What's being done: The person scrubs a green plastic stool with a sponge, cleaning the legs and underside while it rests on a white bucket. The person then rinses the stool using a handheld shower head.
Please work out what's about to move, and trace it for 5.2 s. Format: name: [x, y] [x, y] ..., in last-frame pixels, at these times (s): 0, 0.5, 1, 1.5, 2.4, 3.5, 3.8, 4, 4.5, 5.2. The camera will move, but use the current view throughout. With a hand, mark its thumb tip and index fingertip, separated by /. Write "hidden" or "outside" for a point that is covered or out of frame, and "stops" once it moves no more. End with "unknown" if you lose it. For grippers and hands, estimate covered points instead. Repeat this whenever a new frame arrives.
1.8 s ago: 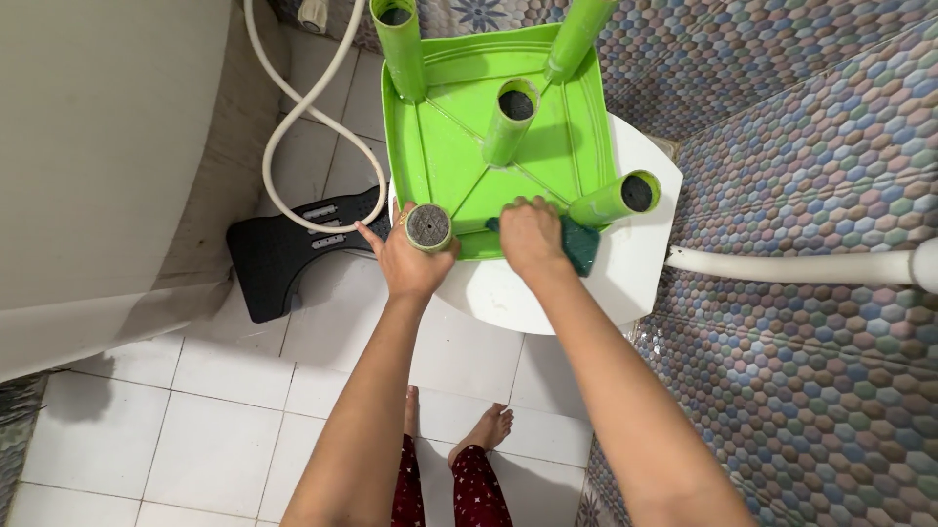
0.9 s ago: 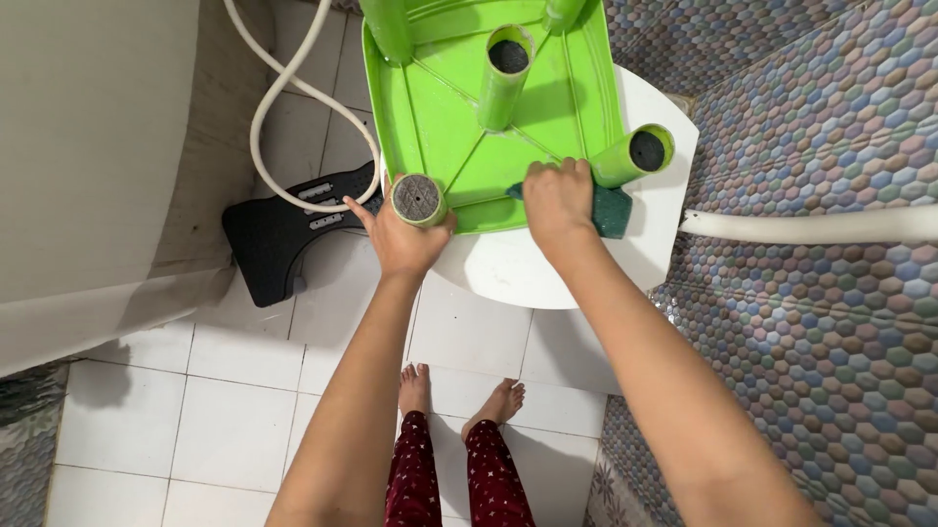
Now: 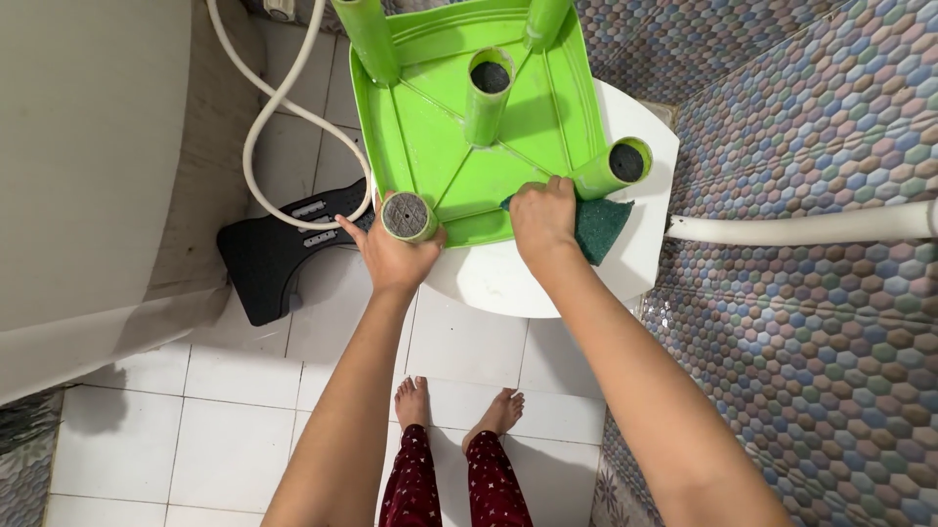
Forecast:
green plastic stool: [481, 122] [479, 120] [480, 125] [476, 122] [482, 141] [479, 144] [483, 145] [485, 146] [500, 144] [496, 154]
dark green scouring pad: [589, 224] [541, 219] [532, 195] [571, 227] [487, 232] [511, 113] [554, 177] [544, 189] [529, 182] [403, 201]
left hand: [442, 232]/[418, 203] [441, 234]/[420, 217] [441, 236]/[415, 224] [442, 233]/[414, 217] [446, 272]/[423, 231] [445, 236]/[462, 132] [451, 236]/[467, 134] [453, 235]/[469, 132] [414, 187]/[361, 119] [389, 209]/[380, 173]
right hand: [533, 213]/[534, 207] [485, 204]/[476, 186] [485, 190]/[473, 161] [516, 209]/[521, 209] [494, 239]/[488, 225] [516, 100]/[520, 78] [526, 149]/[533, 135] [534, 181]/[536, 172] [530, 191]/[523, 161] [397, 184]/[400, 177]

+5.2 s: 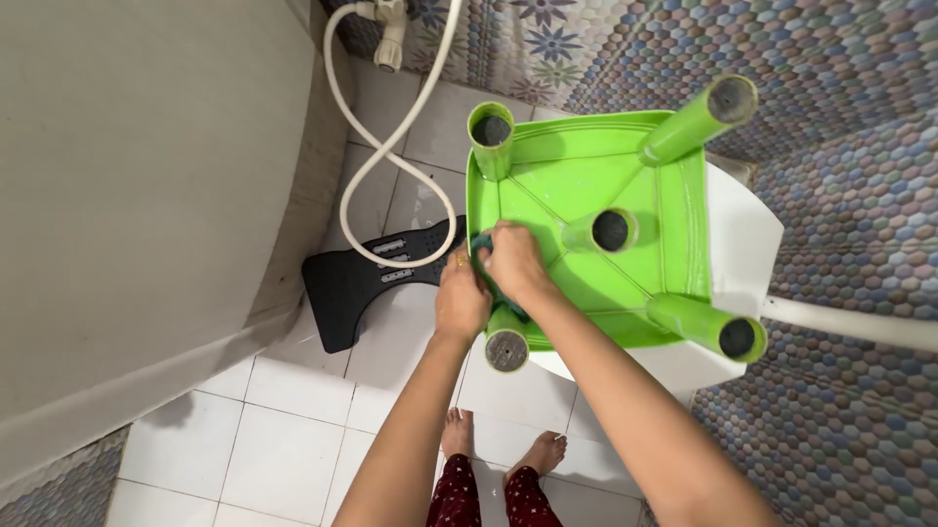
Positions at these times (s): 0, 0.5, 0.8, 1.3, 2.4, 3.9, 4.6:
green plastic stool: [589, 231] [591, 232] [584, 226] [584, 229] [567, 229] [580, 223] [575, 224]
dark green scouring pad: [490, 263] [500, 271] [525, 299] [646, 348] [650, 343] [601, 303] [599, 288]
left hand: [477, 273]/[472, 236] [487, 280]/[470, 243] [474, 267]/[459, 236] [529, 355]/[499, 301] [490, 339]/[483, 322] [521, 310]/[538, 250] [518, 308]/[539, 249]
right hand: [485, 248]/[489, 240] [494, 247]/[488, 237] [537, 285]/[508, 268] [599, 360]/[583, 330] [609, 346]/[602, 325] [574, 316]/[561, 276] [582, 304]/[572, 260]

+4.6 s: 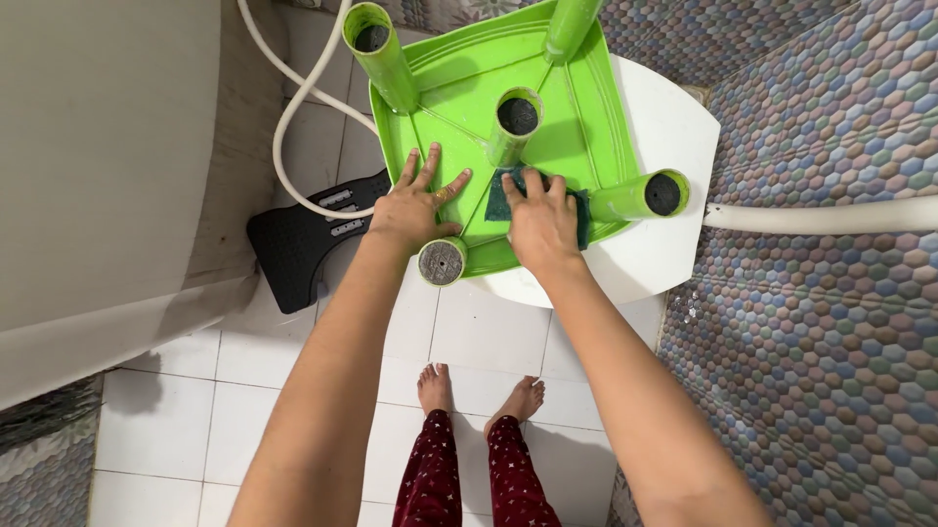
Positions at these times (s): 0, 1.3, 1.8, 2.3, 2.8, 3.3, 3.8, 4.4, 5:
dark green scouring pad: [538, 205] [551, 208] [537, 250] [549, 210] [561, 240] [530, 214] [545, 215] [539, 199] [548, 192]
right hand: [523, 224]/[508, 179] [526, 210]/[535, 190] [490, 250]/[486, 240] [518, 207]/[517, 170] [522, 238]/[525, 232] [495, 238]/[481, 207] [499, 221]/[515, 178] [502, 210]/[493, 175] [542, 190]/[555, 209]

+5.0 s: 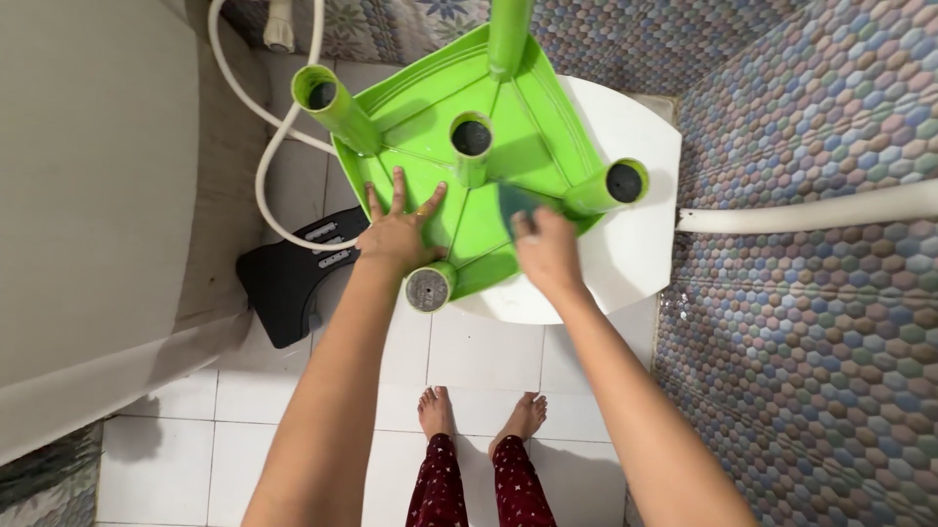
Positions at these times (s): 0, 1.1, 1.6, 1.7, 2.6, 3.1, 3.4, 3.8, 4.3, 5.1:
green plastic stool: [469, 161] [474, 161] [483, 146] [485, 133] [579, 102] [557, 129] [557, 117] [578, 91] [553, 114] [533, 133]
dark green scouring pad: [522, 212] [468, 114] [548, 113] [565, 117] [547, 200] [545, 282] [559, 301] [643, 277] [684, 208] [703, 89]
left hand: [448, 262]/[445, 186] [397, 239]/[390, 231] [370, 199]/[356, 162] [367, 177]/[349, 133] [528, 127]/[578, 42] [570, 214]/[614, 170] [549, 236]/[582, 192] [569, 104]/[652, 18] [498, 74]/outside [521, 112]/[516, 16]
right hand: [515, 211]/[531, 228] [446, 129]/[472, 105] [500, 111]/[551, 77] [517, 110]/[573, 77] [585, 138]/[543, 176] [537, 228]/[525, 237] [567, 280]/[558, 283] [684, 271]/[653, 243] [697, 230]/[700, 195] [658, 152]/[706, 95]

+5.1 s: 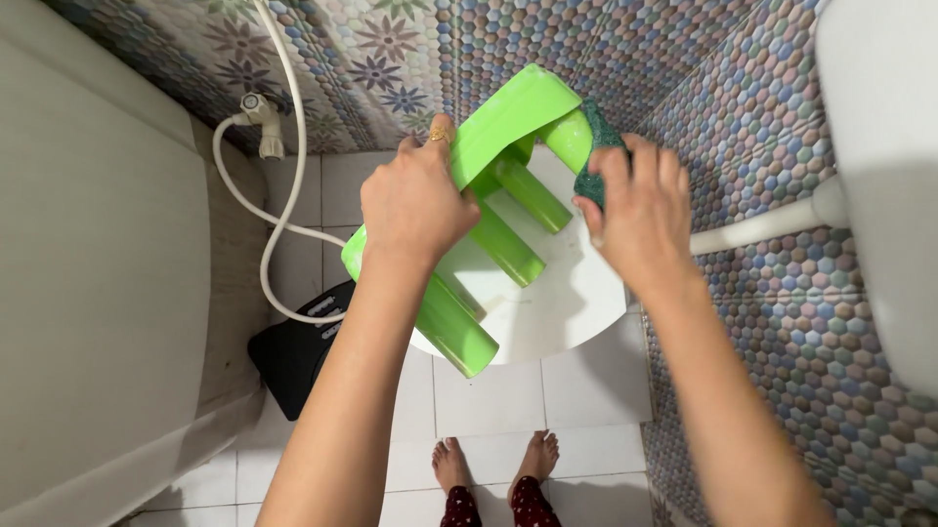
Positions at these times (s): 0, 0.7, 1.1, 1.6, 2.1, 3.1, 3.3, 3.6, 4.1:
green plastic stool: [472, 209] [482, 193] [480, 185] [469, 194] [469, 196] [470, 201] stops
dark green scouring pad: [598, 158] [616, 176] [569, 132] [576, 173] [562, 154] [573, 162] [564, 148] [561, 139] [584, 175]
left hand: [460, 195]/[443, 129] [451, 180]/[499, 93] [431, 169]/[487, 83] [420, 171]/[480, 93] [421, 175]/[474, 95] stops
right hand: [579, 207]/[599, 164] [584, 189]/[589, 167] [581, 151]/[596, 99] [553, 188]/[560, 161] [551, 183]/[579, 144] [551, 183]/[573, 146] [563, 173]/[589, 127] [570, 169]/[587, 127] [549, 190]/[556, 167]

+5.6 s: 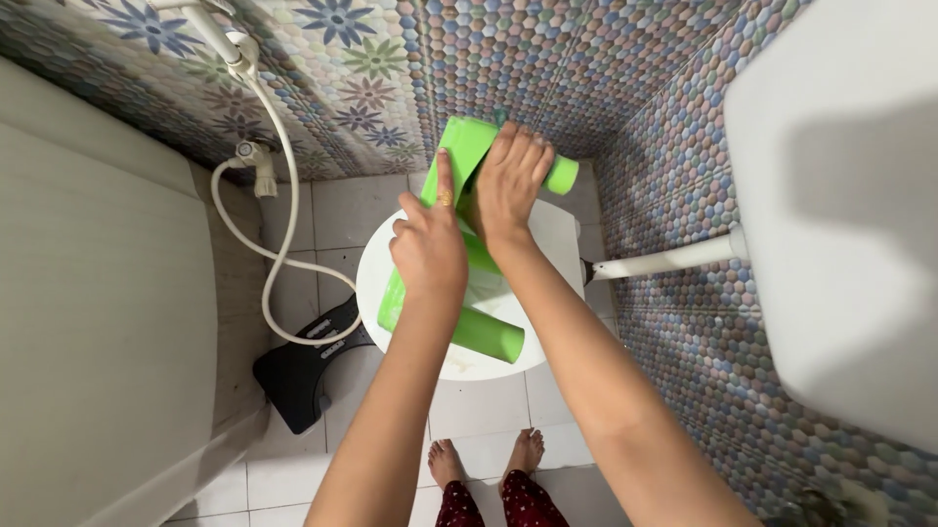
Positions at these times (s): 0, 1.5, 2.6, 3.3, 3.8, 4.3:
green plastic stool: [462, 239] [460, 255] [453, 263] [487, 237] [482, 262] [477, 257]
dark green scouring pad: [503, 135] [539, 201] [558, 238] [482, 327] [619, 243] [556, 219]
left hand: [434, 219]/[438, 151] [421, 235]/[460, 169] [404, 248]/[441, 178] [480, 250]/[446, 178] [485, 231]/[449, 199] [457, 233]/[445, 202]
right hand: [506, 145]/[521, 118] [533, 228]/[557, 190] [531, 237]/[537, 219] [472, 350]/[491, 308] [605, 223]/[647, 200] [533, 221]/[570, 200]

